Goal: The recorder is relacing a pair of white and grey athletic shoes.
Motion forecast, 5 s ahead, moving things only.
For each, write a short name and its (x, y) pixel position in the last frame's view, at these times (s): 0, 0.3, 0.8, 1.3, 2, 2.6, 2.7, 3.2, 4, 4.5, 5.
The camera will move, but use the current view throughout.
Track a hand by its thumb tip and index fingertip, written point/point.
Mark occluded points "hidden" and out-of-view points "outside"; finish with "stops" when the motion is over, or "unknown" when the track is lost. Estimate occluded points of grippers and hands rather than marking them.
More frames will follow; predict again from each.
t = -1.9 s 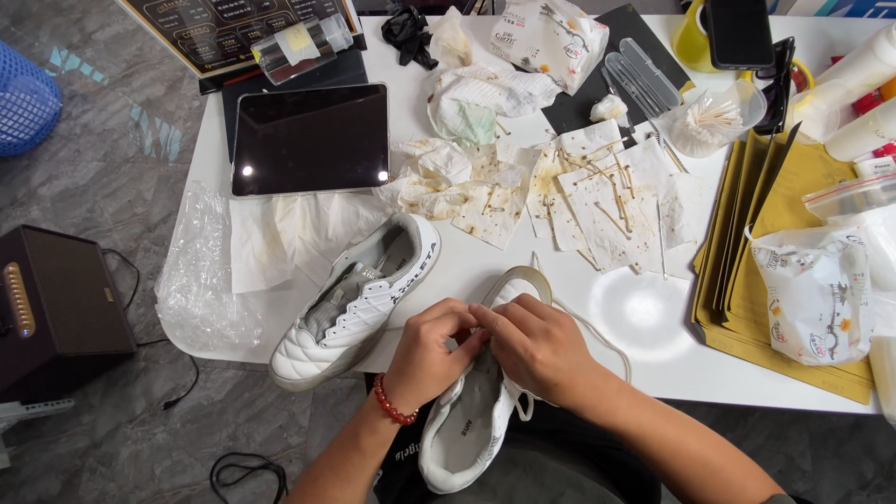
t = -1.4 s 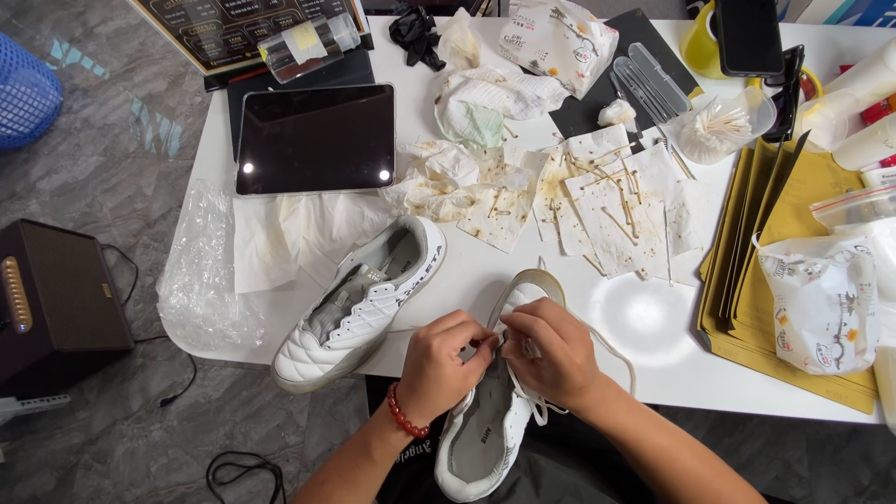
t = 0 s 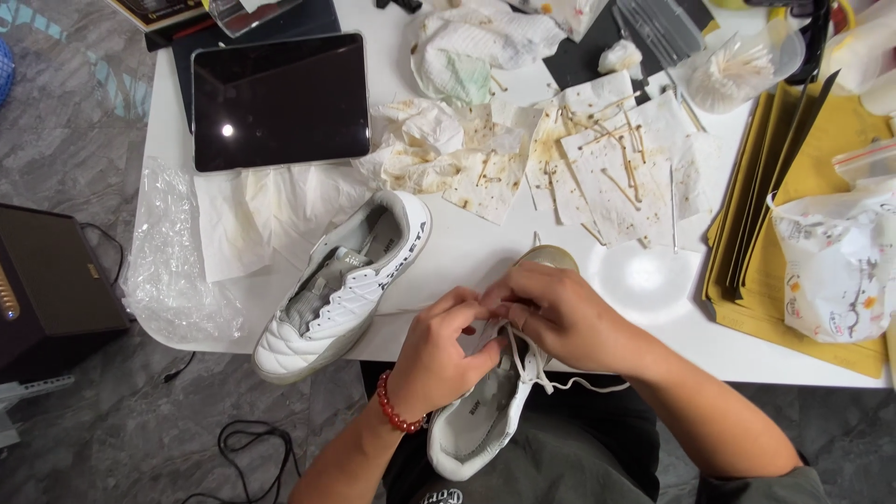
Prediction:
white and grey athletic shoe: (497, 367) (491, 369) (495, 384) (501, 400) (481, 391) (487, 393) (485, 395) (473, 395) (486, 410) (504, 425) (500, 429)
white shoelace: (526, 358) (517, 351) (507, 382) (515, 394) (500, 373) (506, 359) (530, 338) (492, 391) (543, 316) (513, 401) (515, 401)
left hand: (503, 343)/(499, 315) (484, 341)/(494, 327) (481, 345)/(481, 346) (489, 375)/(486, 379) (484, 354)/(481, 356) (487, 370)/(481, 379) (483, 372)/(480, 380) (474, 374)/(470, 380) (483, 389)/(479, 388) (496, 393)/(490, 391) (495, 405)/(493, 397)
right hand: (508, 313)/(496, 305) (521, 319)/(508, 315) (524, 348)/(516, 331) (523, 363)/(499, 327) (522, 362)/(496, 330) (539, 308)/(538, 301) (587, 250)/(585, 248) (511, 378)/(488, 355) (655, 244)/(658, 233) (512, 395)/(510, 388) (503, 383)/(507, 379)

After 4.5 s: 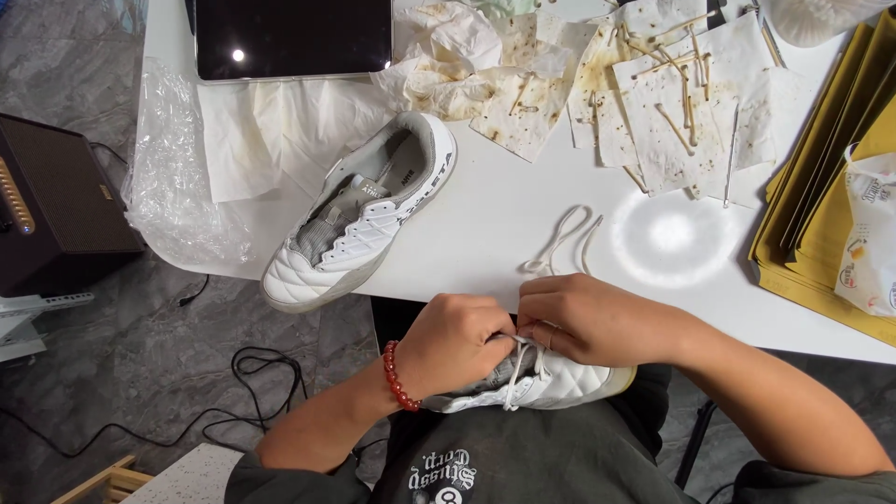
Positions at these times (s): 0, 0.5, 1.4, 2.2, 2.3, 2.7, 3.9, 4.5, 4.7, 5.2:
white and grey athletic shoe: (518, 374) (513, 376) (533, 299) (535, 289) (536, 291) (536, 292) (535, 296) (540, 292) stops
white shoelace: (529, 350) (531, 350) (500, 231) (509, 217) (509, 218) (518, 221) (520, 227) (545, 236) (550, 243) (551, 257)
left hand: (512, 340)/(506, 338) (510, 352)/(508, 344) (511, 272)/(513, 252) (520, 243)/(521, 230) (520, 243)/(522, 233) (510, 235)/(515, 234) (504, 236)/(508, 240) (498, 257)/(488, 259) (533, 280)/(523, 229) (533, 294)/(529, 282)
right hand: (530, 344)/(528, 337) (521, 332)/(524, 327) (537, 269)/(533, 250) (540, 262)/(535, 242) (539, 261)/(534, 243) (538, 265)/(535, 245) (528, 264)/(533, 245) (566, 256)/(575, 203) (574, 261)/(573, 207) (561, 257)/(567, 238)

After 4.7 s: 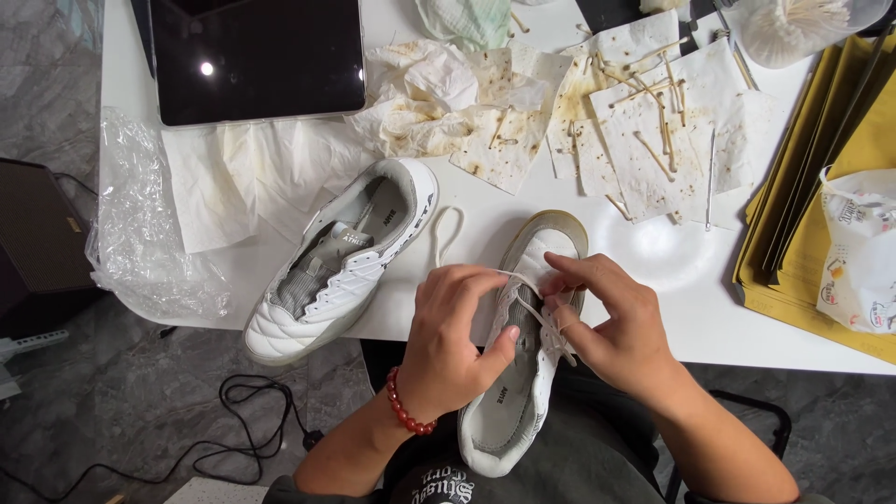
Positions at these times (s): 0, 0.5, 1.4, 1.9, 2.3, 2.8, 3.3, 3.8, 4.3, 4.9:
white and grey athletic shoe: (522, 340) (526, 337) (504, 382) (482, 394) (460, 392) (475, 393) (446, 372) (434, 388) (424, 375) (448, 388)
white shoelace: (529, 291) (531, 304) (532, 364) (577, 385) (567, 404) (554, 446) (626, 392) (594, 383) (574, 408) (561, 401)
left hand: (514, 332)/(501, 281) (515, 346)/(510, 336) (467, 339)/(500, 221) (428, 339)/(483, 256) (377, 365)/(459, 247) (403, 363)/(475, 266) (389, 352)/(432, 258) (385, 362)/(423, 270) (388, 349)/(413, 266) (407, 361)/(450, 279)
right hand: (555, 303)/(549, 253) (542, 301)/(546, 283) (544, 347)/(575, 352) (689, 359)/(757, 392) (535, 383)/(523, 308) (531, 375)/(524, 359) outside/(824, 332) (874, 372)/(847, 316) (852, 414)/(794, 368) (549, 342)/(554, 361)

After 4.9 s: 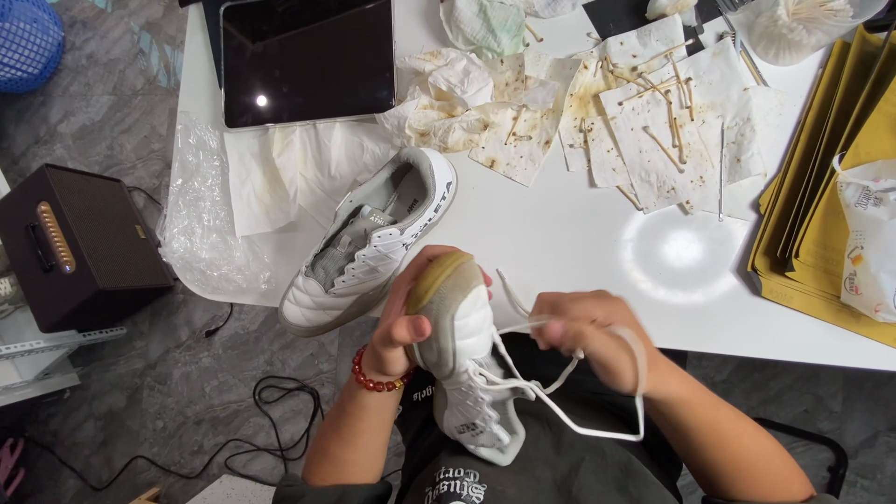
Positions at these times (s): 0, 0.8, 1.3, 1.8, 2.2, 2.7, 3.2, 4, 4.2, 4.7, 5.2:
white and grey athletic shoe: (463, 358) (449, 333) (458, 336) (407, 332) (465, 328) (487, 345) (454, 334) (377, 288) (410, 288) (479, 290) (491, 305)
white shoelace: (574, 385) (578, 324) (594, 358) (562, 326) (534, 297) (543, 410) (546, 383) (579, 347) (586, 341) (631, 253) (687, 220)
left hand: (426, 325)/(468, 263) (415, 309)/(414, 236) (433, 316)/(422, 250) (349, 337)/(348, 258) (437, 373)/(387, 250) (481, 425)/(396, 278) (490, 429)/(355, 435) (352, 421)/(253, 302) (331, 391)/(279, 264) (374, 236)/(451, 180) (399, 225)/(464, 180)
right hand: (562, 326)/(568, 347) (639, 380)/(628, 284) (640, 397)/(653, 400) unknown

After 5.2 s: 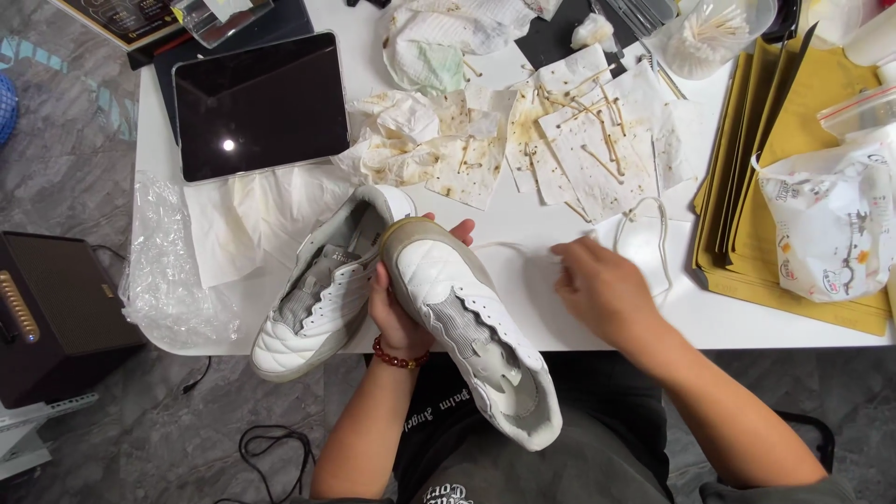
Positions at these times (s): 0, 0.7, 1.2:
white and grey athletic shoe: (465, 329) (489, 317) (489, 317)
white shoelace: (637, 231) (525, 312) (353, 409)
left hand: (368, 260)/(428, 212) (496, 325)/(510, 240) (357, 420)/(378, 414)
right hand: (566, 275)/(559, 249) (586, 312)/(561, 297) (497, 372)/(473, 312)

